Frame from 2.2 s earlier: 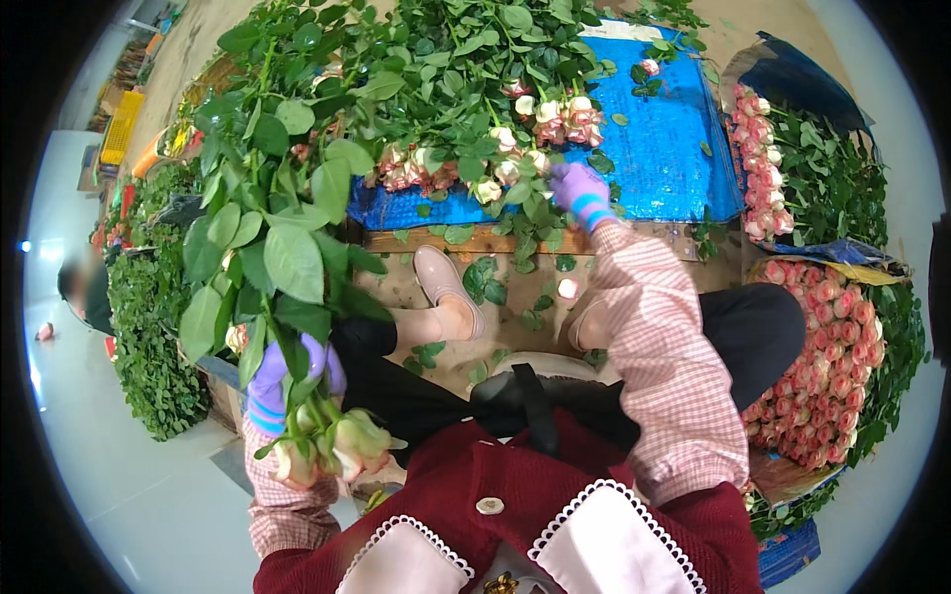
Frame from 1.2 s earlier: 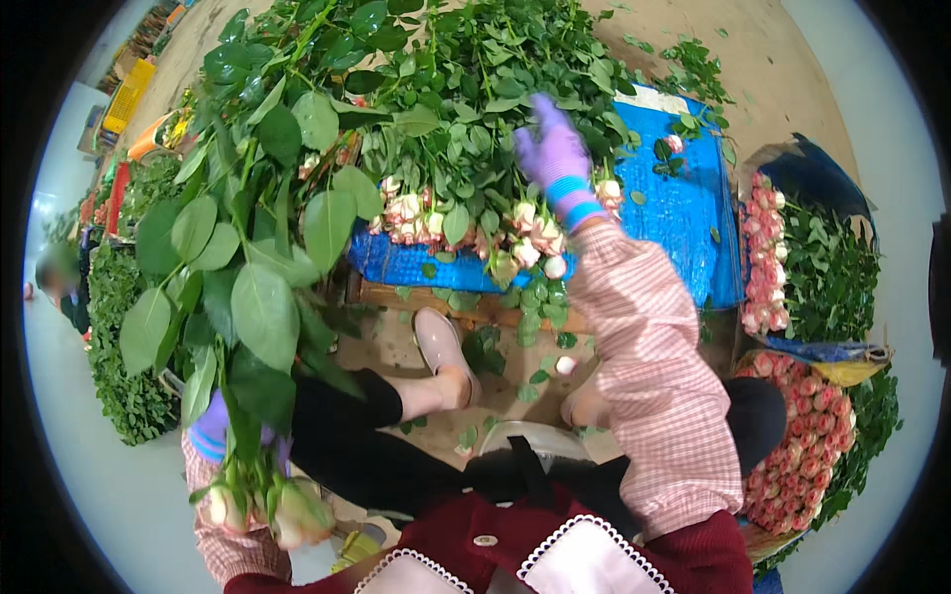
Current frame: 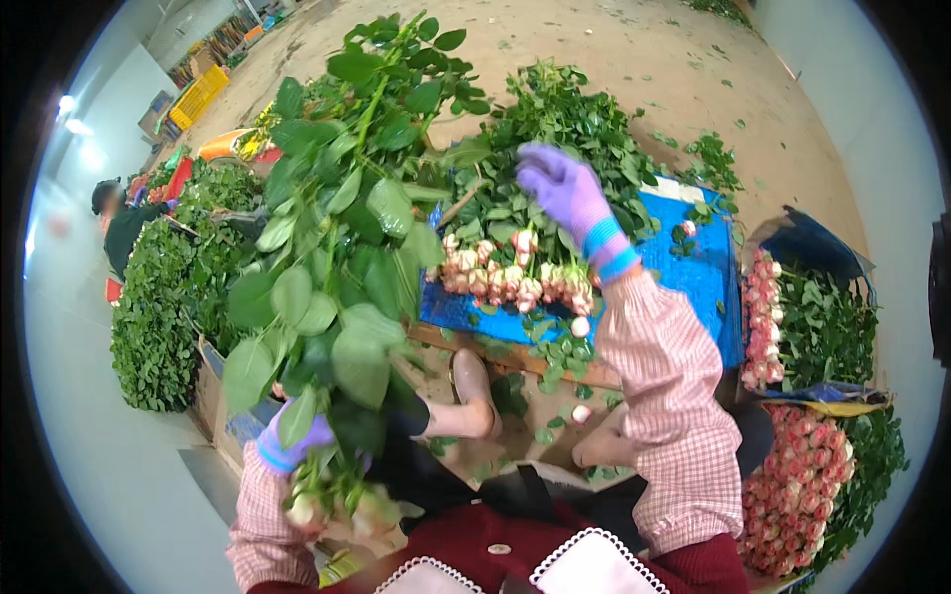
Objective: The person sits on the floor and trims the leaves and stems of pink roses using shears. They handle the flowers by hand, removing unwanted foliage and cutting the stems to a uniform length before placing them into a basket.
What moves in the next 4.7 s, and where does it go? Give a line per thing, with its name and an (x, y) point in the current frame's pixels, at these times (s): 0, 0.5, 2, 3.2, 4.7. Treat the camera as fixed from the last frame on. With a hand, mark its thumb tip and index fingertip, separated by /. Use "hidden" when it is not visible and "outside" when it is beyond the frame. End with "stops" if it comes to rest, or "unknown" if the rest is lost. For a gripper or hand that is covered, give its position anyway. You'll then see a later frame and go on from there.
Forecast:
bunch of pink roses: (339, 267) (496, 322) (518, 347) (428, 363) (400, 263)
pink rose with leafy stem: hidden hidden (539, 368) (730, 250) (521, 356)
left hand: (350, 425)/(351, 410) (510, 400)/(528, 399) (543, 404)/(566, 401) (441, 426)/(458, 405) (371, 204)/(384, 190)
right hand: (525, 176)/(528, 157) (544, 310)/(549, 304) (531, 357)/(533, 341) (740, 265)/(741, 256) (550, 366)/(549, 369)

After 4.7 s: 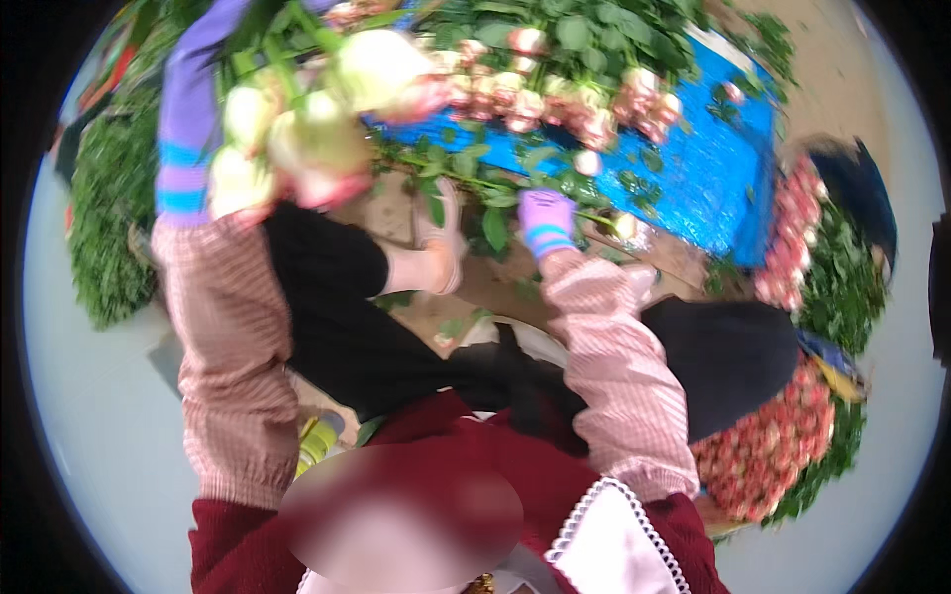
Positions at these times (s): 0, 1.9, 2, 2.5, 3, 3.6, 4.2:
bunch of pink roses: (297, 74) outside outside (455, 34) (571, 151) (493, 116) (239, 172)
pink rose with leafy stem: (498, 190) (829, 501) (811, 466) hidden hidden hidden hidden
pink rose with leafy stem: hidden hidden hidden hidden (603, 188) (707, 99) (867, 156)
left hand: outside outside outside (405, 147)/(455, 106) (560, 278)/(561, 254) (501, 227)/(522, 206) (181, 386)/(209, 342)
right hand: (533, 206)/(532, 208) (834, 501)/(835, 497) (814, 472)/(817, 472) (858, 334)/(859, 282) (572, 189)/(582, 168) (727, 129)/(721, 115) (888, 219)/(884, 216)

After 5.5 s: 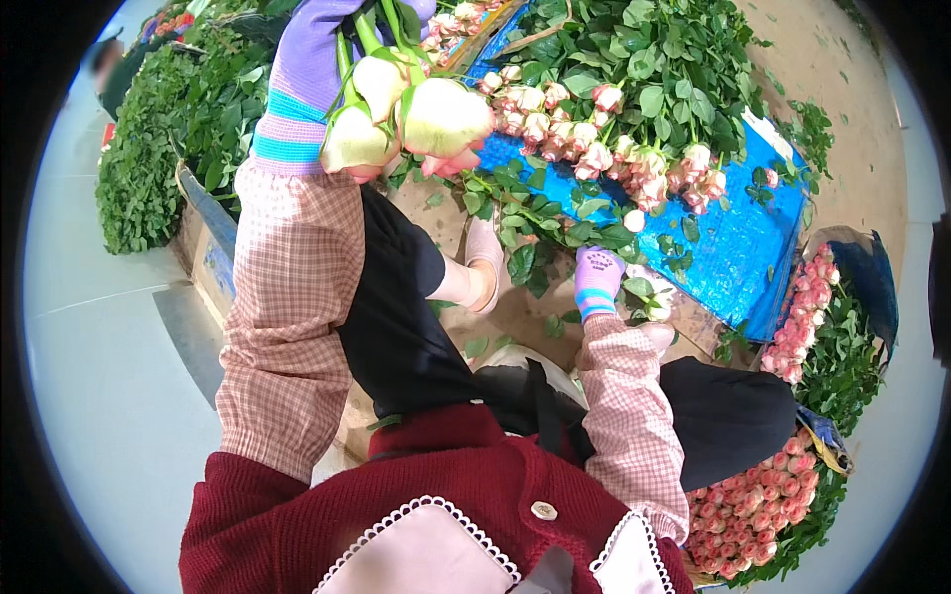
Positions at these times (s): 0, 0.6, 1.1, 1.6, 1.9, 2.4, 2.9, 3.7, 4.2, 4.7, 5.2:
bunch of pink roses: (383, 52) (368, 23) (408, 4) (438, 3) outside (398, 13) (385, 28) (599, 162) (371, 1) (366, 50) (368, 51)
pink rose with leafy stem: (550, 230) (553, 236) (555, 230) (550, 223) (557, 222) (875, 467) (802, 523) hidden hidden hidden hidden
pink rose with leafy stem: hidden hidden hidden hidden hidden hidden hidden (696, 220) (588, 231) (542, 223) (542, 225)

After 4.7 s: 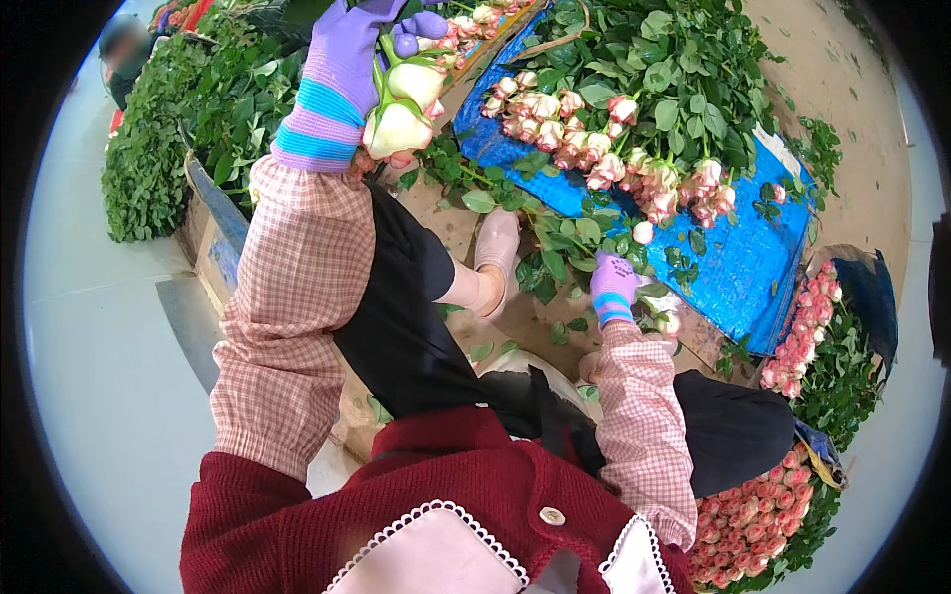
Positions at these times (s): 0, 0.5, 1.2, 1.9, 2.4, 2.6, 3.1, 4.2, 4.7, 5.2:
bunch of pink roses: (386, 52) (387, 53) (370, 34) (387, 30) (405, 13) (390, 29) (394, 48) (369, 37) outside (456, 33)
pink rose with leafy stem: (550, 230) (550, 232) (564, 240) (567, 241) (557, 233) (552, 228) (565, 222) (566, 233) (576, 211) (847, 541)
right hand: (604, 267)/(600, 263) (602, 274)/(599, 274) (595, 257)/(593, 255) (601, 257)/(597, 255) (607, 259)/(605, 257) (606, 261)/(604, 257) (604, 270)/(598, 257) (595, 260)/(591, 259) (614, 239)/(609, 238) unknown

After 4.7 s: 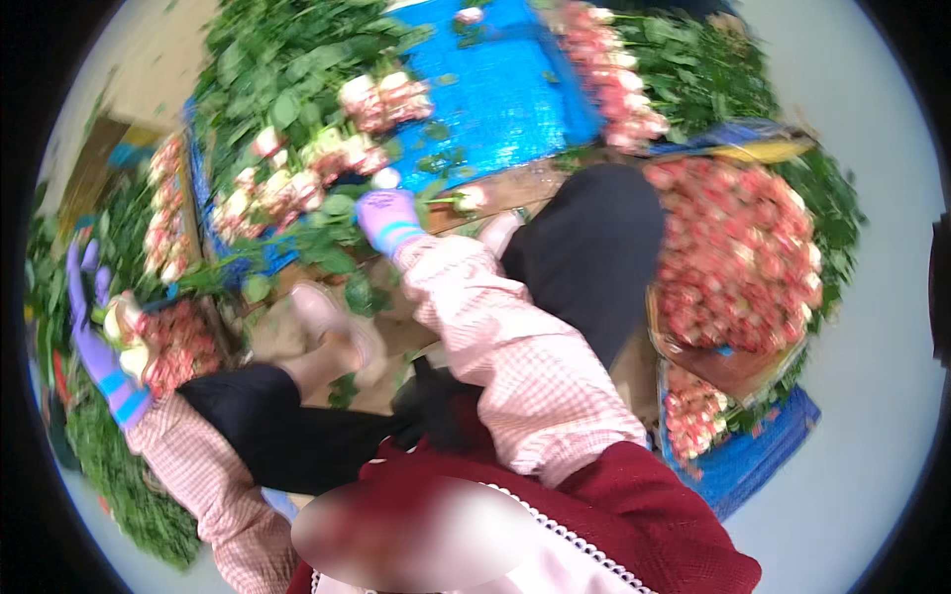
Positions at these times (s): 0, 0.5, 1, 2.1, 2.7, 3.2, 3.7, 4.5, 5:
bunch of pink roses: (97, 297) (121, 292) (124, 294) hidden hidden hidden hidden hidden hidden
pink rose with leafy stem: (327, 235) (876, 180) (814, 277) hidden hidden hidden hidden hidden hidden
pink rose with leafy stem: hidden hidden hidden (361, 127) (378, 200) (340, 257) (346, 254) (333, 217) (923, 230)
pink rose with leafy stem: hidden hidden hidden (271, 258) (76, 329) (116, 349) (104, 336) (88, 303) (148, 302)
left hand: (79, 279)/(76, 249) (95, 252)/(99, 220) (99, 246)/(103, 214) (323, 312)/(327, 287) (73, 315)/(75, 278) (65, 317)/(66, 290) (74, 310)/(67, 278) (65, 280)/(66, 247) (134, 284)/(143, 235)
right hand: (371, 215)/(371, 217) (906, 151)/(901, 134) (811, 269)/(815, 280) (363, 153)/(356, 153) (448, 202)/(446, 193) (399, 233)/(400, 232) (387, 247)/(387, 247) (377, 214)/(373, 209) (925, 226)/(929, 209)

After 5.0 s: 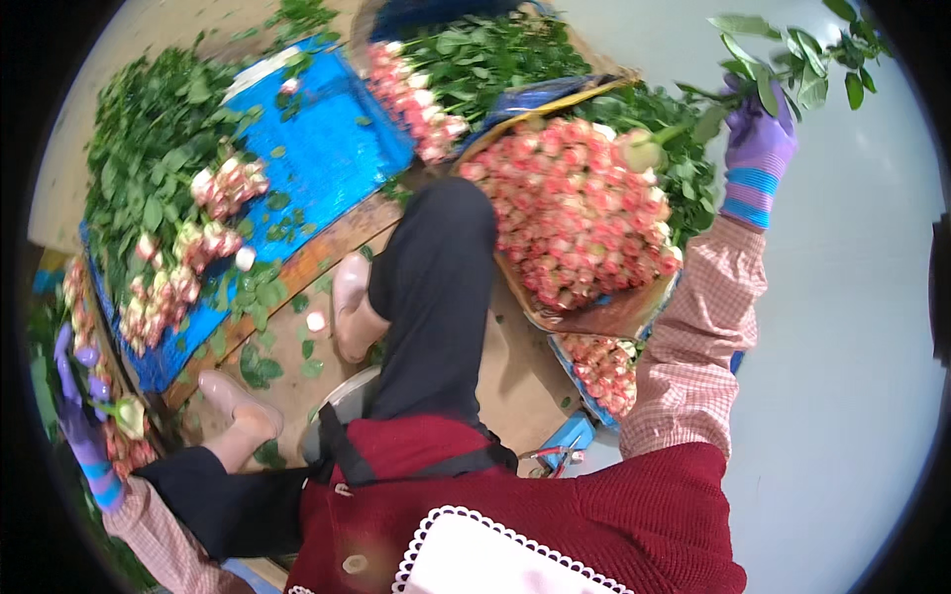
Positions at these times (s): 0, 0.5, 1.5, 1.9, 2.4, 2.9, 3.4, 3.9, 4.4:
pink rose with leafy stem: (750, 92) (698, 196) hidden hidden hidden hidden hidden hidden hidden
pink rose with leafy stem: (82, 389) (72, 382) (234, 299) (222, 342) (217, 344) (220, 341) (219, 339) (170, 226) (181, 225)
right hand: (749, 87)/(750, 70) (690, 197)/(701, 196) (267, 286)/(266, 279) (260, 312)/(259, 308) (245, 329)/(249, 329) (242, 323)/(237, 319) (238, 316)/(240, 316) (175, 247)/(169, 246) (205, 269)/(187, 271)

